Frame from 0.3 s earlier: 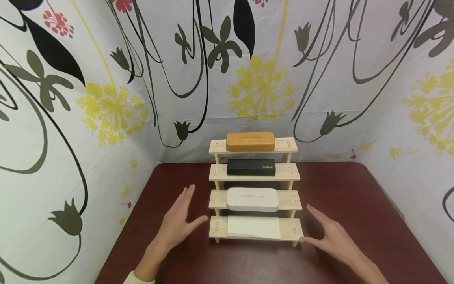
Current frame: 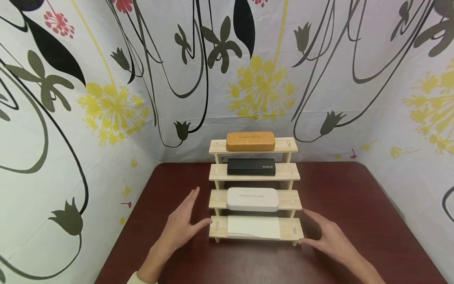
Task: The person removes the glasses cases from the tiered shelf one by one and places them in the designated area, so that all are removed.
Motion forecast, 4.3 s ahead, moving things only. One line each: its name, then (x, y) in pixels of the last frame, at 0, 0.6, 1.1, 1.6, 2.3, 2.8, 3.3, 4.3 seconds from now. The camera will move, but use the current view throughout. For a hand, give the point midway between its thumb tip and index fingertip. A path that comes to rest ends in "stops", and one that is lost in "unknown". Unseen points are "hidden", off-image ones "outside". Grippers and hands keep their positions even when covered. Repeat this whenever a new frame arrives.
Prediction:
left hand: (209, 203) (218, 208) (226, 215) (232, 220) (239, 225) stops

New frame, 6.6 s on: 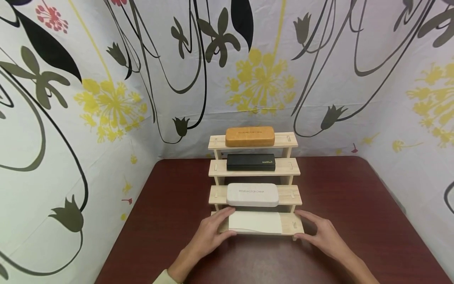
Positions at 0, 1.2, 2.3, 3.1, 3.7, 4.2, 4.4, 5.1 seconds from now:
cream angular folding glasses case: (255, 222) (254, 214) (214, 177) (195, 169) (187, 167) (184, 170) (184, 172) (184, 175)
left hand: (239, 221) (234, 215) (196, 184) (179, 178) (172, 175) (171, 178) (173, 180) (173, 181)

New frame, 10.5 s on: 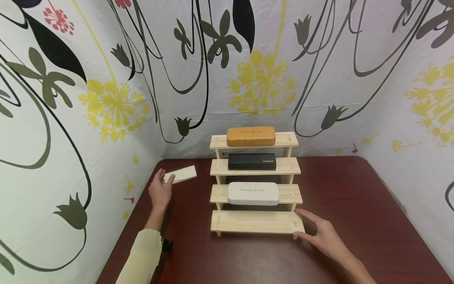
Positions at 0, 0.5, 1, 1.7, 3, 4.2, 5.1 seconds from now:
left hand: (171, 171) (184, 165) (200, 166) (218, 173) (238, 189) stops
right hand: (298, 222) (298, 220) (299, 215) (299, 203) (296, 194) stops

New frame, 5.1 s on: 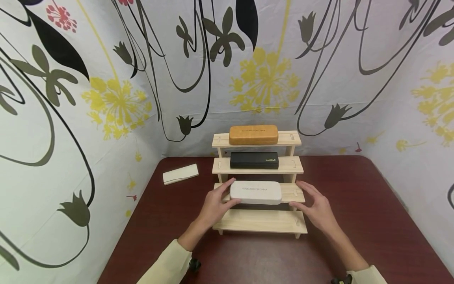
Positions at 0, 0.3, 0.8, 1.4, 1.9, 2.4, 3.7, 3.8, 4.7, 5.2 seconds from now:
white rounded glasses case: (256, 192) (256, 193) (256, 192) (256, 190) (252, 189) (242, 189) (220, 191) (218, 191) (200, 192) (198, 191)
left hand: (242, 190) (242, 190) (242, 190) (240, 189) (236, 188) (227, 188) (205, 193) (203, 194) (187, 195) (184, 195)

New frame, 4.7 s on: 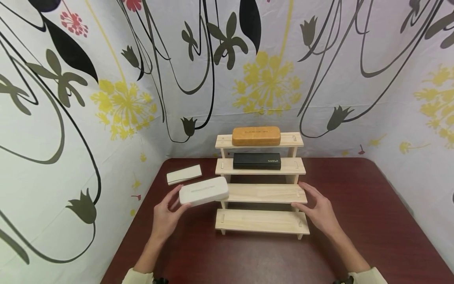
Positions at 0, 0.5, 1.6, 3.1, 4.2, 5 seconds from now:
white rounded glasses case: (204, 192) (201, 191) (192, 187) (189, 188) (187, 185) (185, 184)
left hand: (191, 195) (187, 194) (180, 192) (179, 190) (177, 189) (175, 186)

